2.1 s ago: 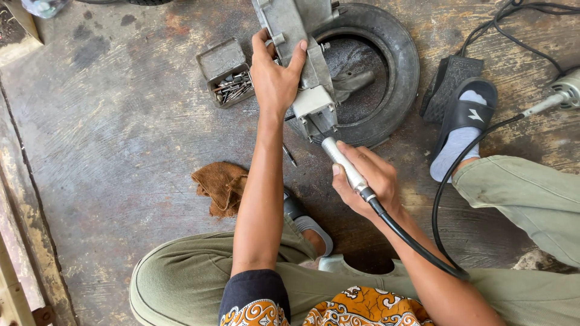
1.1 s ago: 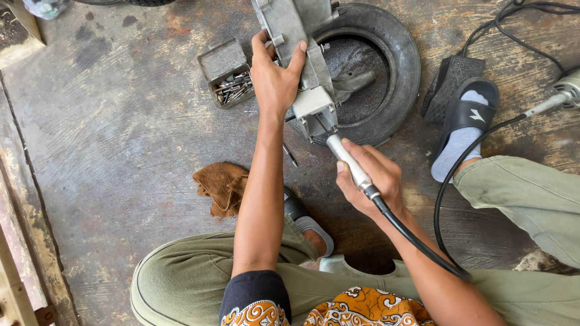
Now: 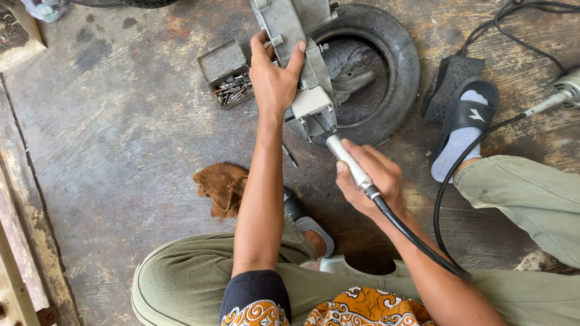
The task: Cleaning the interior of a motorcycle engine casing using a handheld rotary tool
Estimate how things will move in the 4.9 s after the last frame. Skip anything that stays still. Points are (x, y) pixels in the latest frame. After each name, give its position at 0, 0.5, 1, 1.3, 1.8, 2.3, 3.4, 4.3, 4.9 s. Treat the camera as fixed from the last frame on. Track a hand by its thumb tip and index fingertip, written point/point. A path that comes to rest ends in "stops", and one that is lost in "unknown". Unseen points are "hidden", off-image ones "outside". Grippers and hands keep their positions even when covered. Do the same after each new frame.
silver rotary tool handpiece with flexible shaft: (348, 161) (349, 160) (352, 156) (354, 154) (357, 146) (351, 146) (344, 156) (337, 149) (337, 153)
grey metal engine casing: (299, 47) (299, 47) (299, 47) (298, 47) (299, 48) (300, 48) (288, 44) stops
right hand: (337, 167)/(342, 144) (340, 165)/(345, 141) (341, 161)/(347, 137) (345, 158)/(349, 135) (349, 151)/(352, 127) (344, 151)/(345, 127) (334, 161)/(339, 135) (329, 154)/(333, 130) (329, 159)/(333, 134)

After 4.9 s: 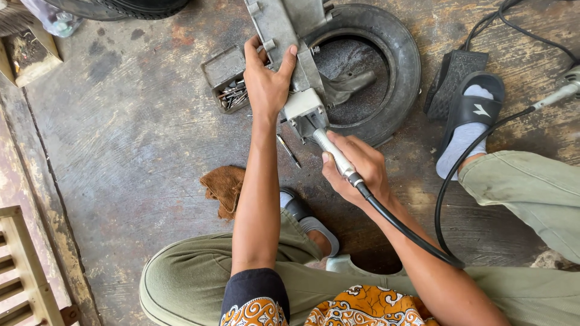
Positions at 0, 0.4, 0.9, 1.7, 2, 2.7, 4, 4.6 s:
silver rotary tool handpiece with flexible shaft: (333, 153) (334, 158) (334, 160) (331, 161) (331, 161) (330, 163) (324, 166) (323, 161)
right hand: (326, 159)/(328, 135) (324, 165)/(327, 140) (326, 165)/(330, 140) (323, 166)/(327, 142) (322, 167)/(326, 142) (320, 168)/(324, 143) (315, 169)/(321, 144) (314, 165)/(320, 139)

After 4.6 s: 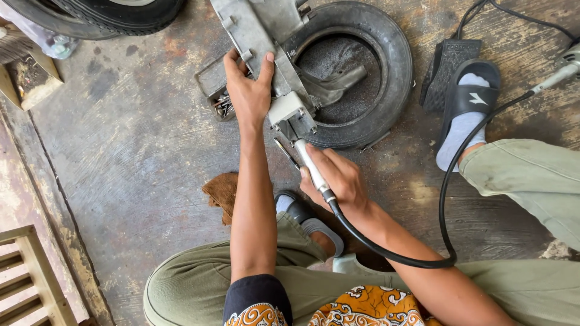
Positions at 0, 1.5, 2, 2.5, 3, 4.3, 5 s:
silver rotary tool handpiece with flexible shaft: (312, 167) (311, 164) (313, 165) (320, 166) (323, 166) stops
right hand: (304, 171)/(306, 145) (304, 169)/(307, 142) (306, 170)/(309, 143) (311, 171)/(314, 146) (315, 172)/(316, 147) (317, 168)/(318, 146) (319, 167)/(318, 144)

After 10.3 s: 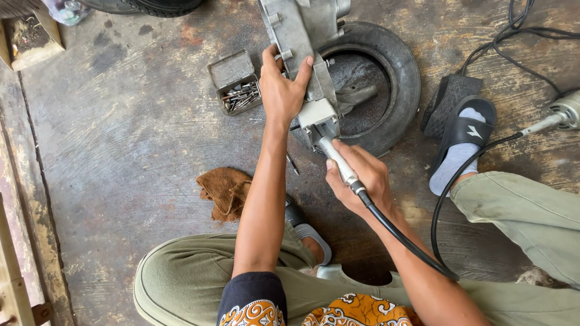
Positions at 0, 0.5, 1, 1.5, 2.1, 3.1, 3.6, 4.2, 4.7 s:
silver rotary tool handpiece with flexible shaft: (339, 161) (341, 159) (341, 157) (339, 157) (346, 161) (350, 164) (427, 166) (383, 190) (359, 172)
left hand: (310, 60)/(276, 46) (310, 59)/(275, 45) (310, 61)/(276, 47) (309, 60)/(277, 47) (311, 59)/(276, 46) (312, 59)/(274, 45) (311, 56)/(279, 40) (314, 57)/(283, 35) (316, 62)/(285, 39)
right hand: (330, 166)/(333, 143) (333, 162)/(336, 140) (333, 161)/(336, 140) (331, 161)/(336, 140) (337, 166)/(341, 143) (338, 168)/(342, 146) (422, 170)/(422, 137) (368, 188)/(378, 175) (347, 174)/(349, 150)

